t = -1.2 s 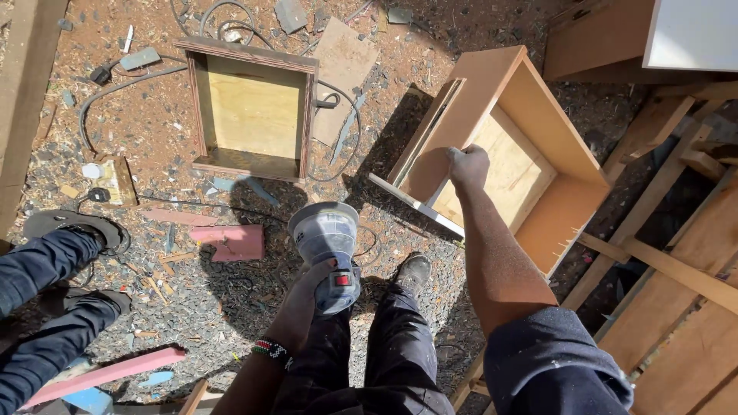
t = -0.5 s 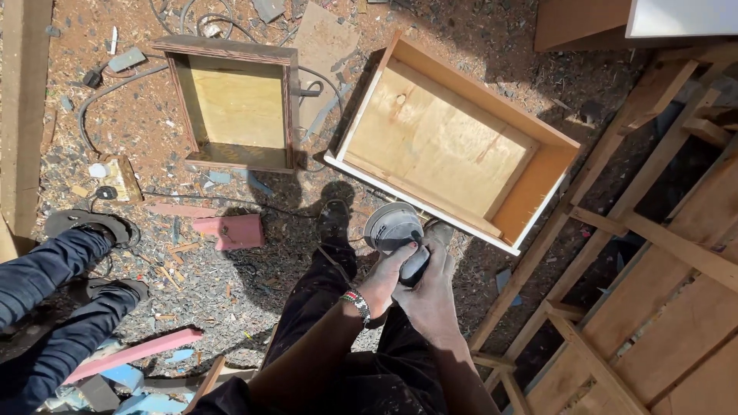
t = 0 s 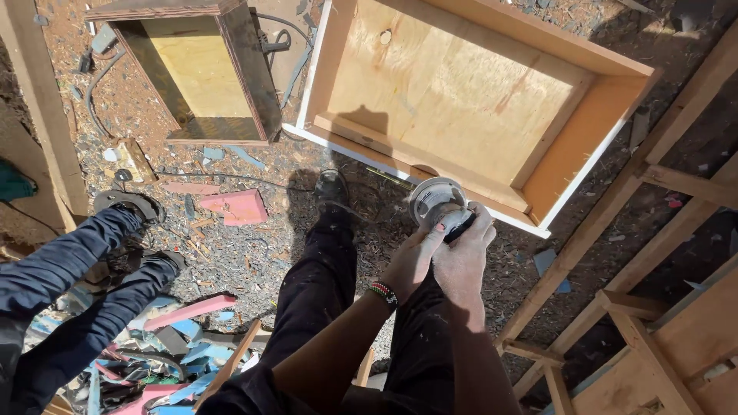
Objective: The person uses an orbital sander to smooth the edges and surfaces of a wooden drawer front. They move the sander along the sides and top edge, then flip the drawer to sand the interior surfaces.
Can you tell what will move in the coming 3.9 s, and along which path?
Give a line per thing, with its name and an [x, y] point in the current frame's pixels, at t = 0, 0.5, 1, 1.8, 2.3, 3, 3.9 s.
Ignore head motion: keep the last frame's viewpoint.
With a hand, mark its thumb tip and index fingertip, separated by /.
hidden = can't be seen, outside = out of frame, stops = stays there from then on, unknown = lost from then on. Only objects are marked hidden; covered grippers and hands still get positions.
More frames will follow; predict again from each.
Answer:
orbital sander: [443, 212] [412, 179] [304, 101] [282, 96] [320, 144] [288, 143] [277, 89]
large wooden drawer with white front: [467, 104] [467, 104] [459, 72] [471, 71] [448, 86] [451, 93] [455, 91]
left hand: [459, 212]/[447, 219] [411, 227]/[407, 244] [378, 176]/[363, 193] [356, 169]/[351, 180] [319, 152]/[343, 179] [309, 177]/[309, 156] [362, 187]/[353, 201]
right hand: [435, 231]/[472, 205] [413, 208]/[443, 174] [315, 119]/[310, 75] [288, 116]/[286, 75] [315, 161]/[332, 134] [288, 173]/[291, 137] [280, 102]/[279, 72]

